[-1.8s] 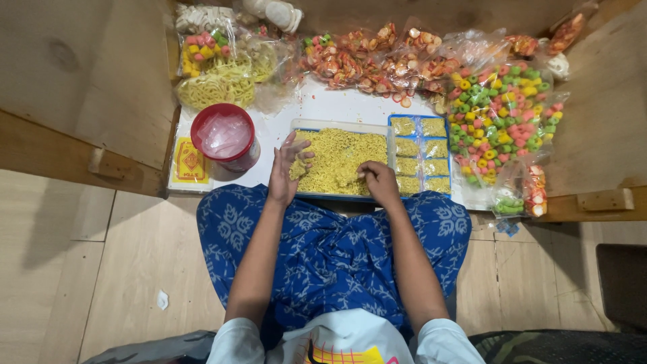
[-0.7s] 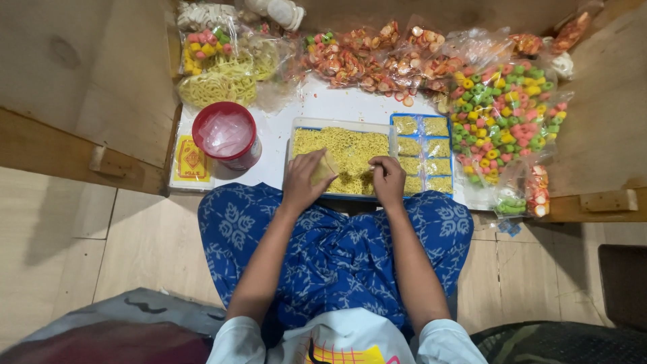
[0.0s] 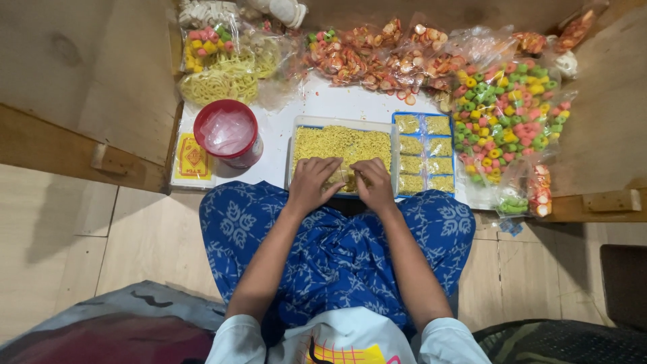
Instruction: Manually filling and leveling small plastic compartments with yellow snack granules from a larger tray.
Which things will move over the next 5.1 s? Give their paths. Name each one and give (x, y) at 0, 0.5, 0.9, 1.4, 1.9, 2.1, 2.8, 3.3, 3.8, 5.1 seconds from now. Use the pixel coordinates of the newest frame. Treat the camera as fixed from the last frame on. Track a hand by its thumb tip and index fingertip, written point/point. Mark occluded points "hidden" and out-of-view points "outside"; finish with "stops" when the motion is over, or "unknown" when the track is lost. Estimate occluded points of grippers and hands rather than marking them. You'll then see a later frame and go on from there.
small clear zip bag: (335, 175) (308, 163) (303, 160) (297, 156) (297, 156) (297, 157) stops
clear plastic spoon: (350, 174) (379, 164) (387, 157) (389, 173) (370, 179) (367, 179) (345, 181) (376, 176) (359, 179) (355, 170)
left hand: (345, 183)/(343, 159) (320, 162)/(317, 141) (273, 144)/(294, 131) (307, 162)/(297, 136) (307, 160)/(296, 136) (307, 160)/(297, 137) (306, 159)/(298, 137) (301, 155)/(298, 136) (297, 155)/(298, 135) (295, 155)/(297, 134)
right hand: (358, 169)/(349, 168) (385, 163)/(384, 158) (393, 158)/(394, 154) (392, 160)/(391, 166) (369, 172)/(372, 179) (373, 163)/(374, 170) (348, 181)/(347, 181) (383, 160)/(376, 167) (363, 172)/(362, 172) (364, 170)/(360, 167)

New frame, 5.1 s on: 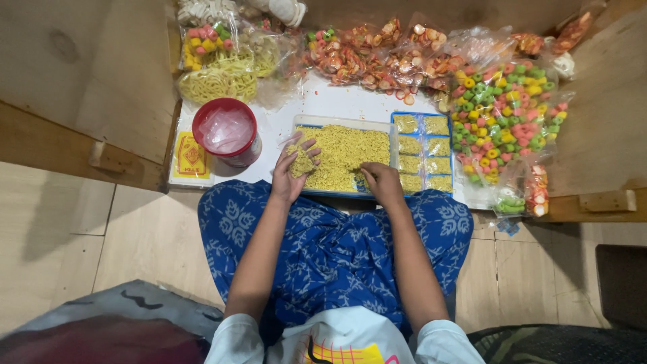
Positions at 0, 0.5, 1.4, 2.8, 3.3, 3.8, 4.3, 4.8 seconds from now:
small clear zip bag: (300, 160) (302, 160) (304, 160) (335, 173) (340, 173) (324, 166) (333, 169) (342, 170)
clear plastic spoon: (355, 170) (364, 179) (357, 178) (357, 168) (352, 169) (362, 157) hidden hidden
left hand: (295, 154)/(297, 133) (301, 154)/(302, 133) (302, 153)/(304, 134) (344, 178)/(340, 154) (345, 183)/(343, 155) (333, 166)/(333, 147) (322, 165)/(339, 152) (324, 162)/(332, 148)
right hand: (364, 170)/(360, 166) (371, 175)/(366, 174) (368, 177)/(360, 177) (369, 168)/(364, 176) (362, 171)/(355, 179) (373, 164)/(367, 164) (339, 175)/(342, 164) (341, 183)/(348, 164)

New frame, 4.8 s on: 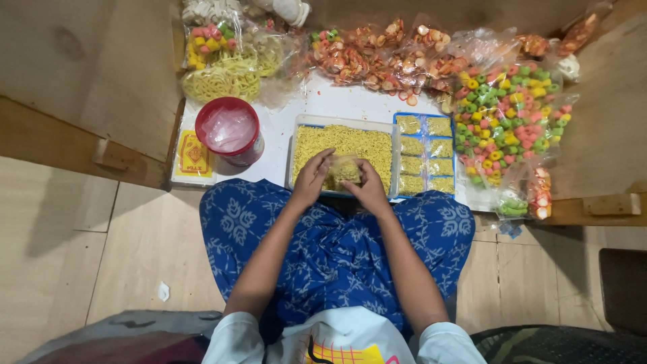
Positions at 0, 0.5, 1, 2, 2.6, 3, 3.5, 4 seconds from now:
small clear zip bag: (344, 170) (338, 171) (339, 165) (342, 169) (408, 131) (423, 121) (415, 117) (411, 114)
left hand: (326, 163)/(334, 148) (339, 178)/(334, 162) (340, 177)/(331, 162) (337, 172)/(334, 156) (330, 163)/(327, 148) (321, 154)/(323, 142) (324, 148)/(328, 138) (325, 151)/(328, 141)
right hand: (342, 183)/(350, 164) (337, 186)/(346, 164) (340, 181)/(346, 167) (343, 180)/(348, 180) (406, 130)/(417, 129) (426, 122)/(434, 128) (416, 122)/(424, 123) (408, 122)/(417, 107)

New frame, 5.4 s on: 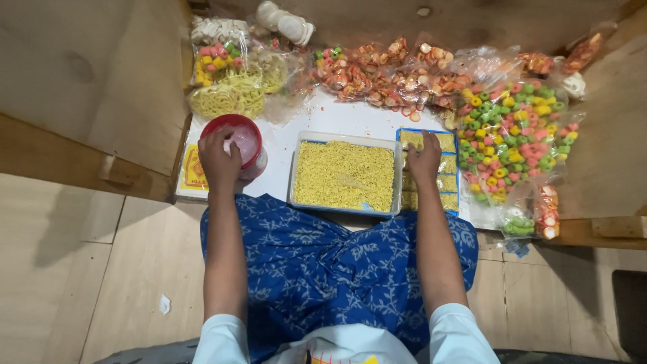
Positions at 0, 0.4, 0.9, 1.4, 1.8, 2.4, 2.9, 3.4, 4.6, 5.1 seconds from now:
small clear zip bag: hidden hidden (224, 138) (247, 137) (325, 178) (332, 177) (333, 184) (334, 182) (332, 184) (332, 177)
left hand: (234, 145)/(234, 133) (245, 149)/(238, 138) (216, 133)/(215, 124) (250, 136)/(241, 131) (320, 175)/(323, 168) (337, 187)/(329, 155) (339, 202)/(342, 166) (342, 197)/(339, 164) (338, 194)/(342, 170) (317, 168)/(322, 168)
right hand: (411, 145)/(424, 130) (410, 143)/(423, 131) (411, 144)/(422, 133) (411, 139)/(420, 128) (331, 179)/(335, 158) (346, 182)/(350, 174) (338, 187)/(341, 173) (340, 183)/(344, 165) (332, 190)/(331, 187) (340, 186)/(335, 178)

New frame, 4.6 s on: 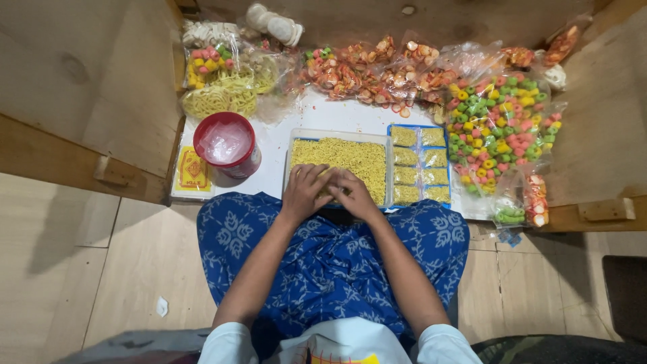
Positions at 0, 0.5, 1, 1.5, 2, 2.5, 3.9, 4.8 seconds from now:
clear plastic spoon: hidden hidden hidden hidden hidden hidden (357, 160) (357, 178)
small clear zip bag: (328, 183) (327, 177) (323, 173) (327, 182) (329, 186) (333, 189) (308, 170) (311, 171)
left hand: (334, 193)/(336, 168) (312, 168)/(317, 168) (321, 174)/(311, 151) (333, 193)/(335, 166) (333, 197)/(334, 169) (333, 195)/(333, 167) (328, 183)/(307, 148) (328, 181)/(312, 152)
right hand: (328, 190)/(327, 186) (336, 185)/(330, 177) (339, 181)/(330, 174) (328, 190)/(325, 195) (327, 194)/(327, 197) (326, 196)/(325, 192) (364, 164)/(362, 166) (363, 180)/(357, 170)

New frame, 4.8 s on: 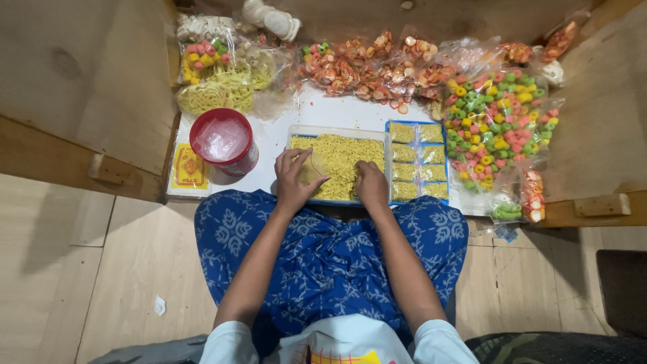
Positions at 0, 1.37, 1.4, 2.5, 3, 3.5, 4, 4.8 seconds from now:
clear plastic spoon: (357, 176) (341, 172) (341, 172) (341, 166) (326, 178) (322, 190) (327, 177) (341, 179)
small clear zip bag: (311, 169) (325, 176) (325, 176) (286, 162) stops
left hand: (328, 179)/(312, 149) (332, 186)/(325, 158) (333, 186)/(326, 159) (253, 146)/(274, 136) (285, 158)/(274, 135) (288, 159)/(273, 134) (279, 154)/(276, 135) (276, 153)/(277, 135)
right hand: (363, 178)/(357, 168) (349, 171)/(343, 166) (348, 171)/(342, 166) (348, 176)/(343, 172) (338, 184)/(330, 184) (331, 193)/(325, 189) (339, 182)/(337, 179) (348, 181)/(343, 178)

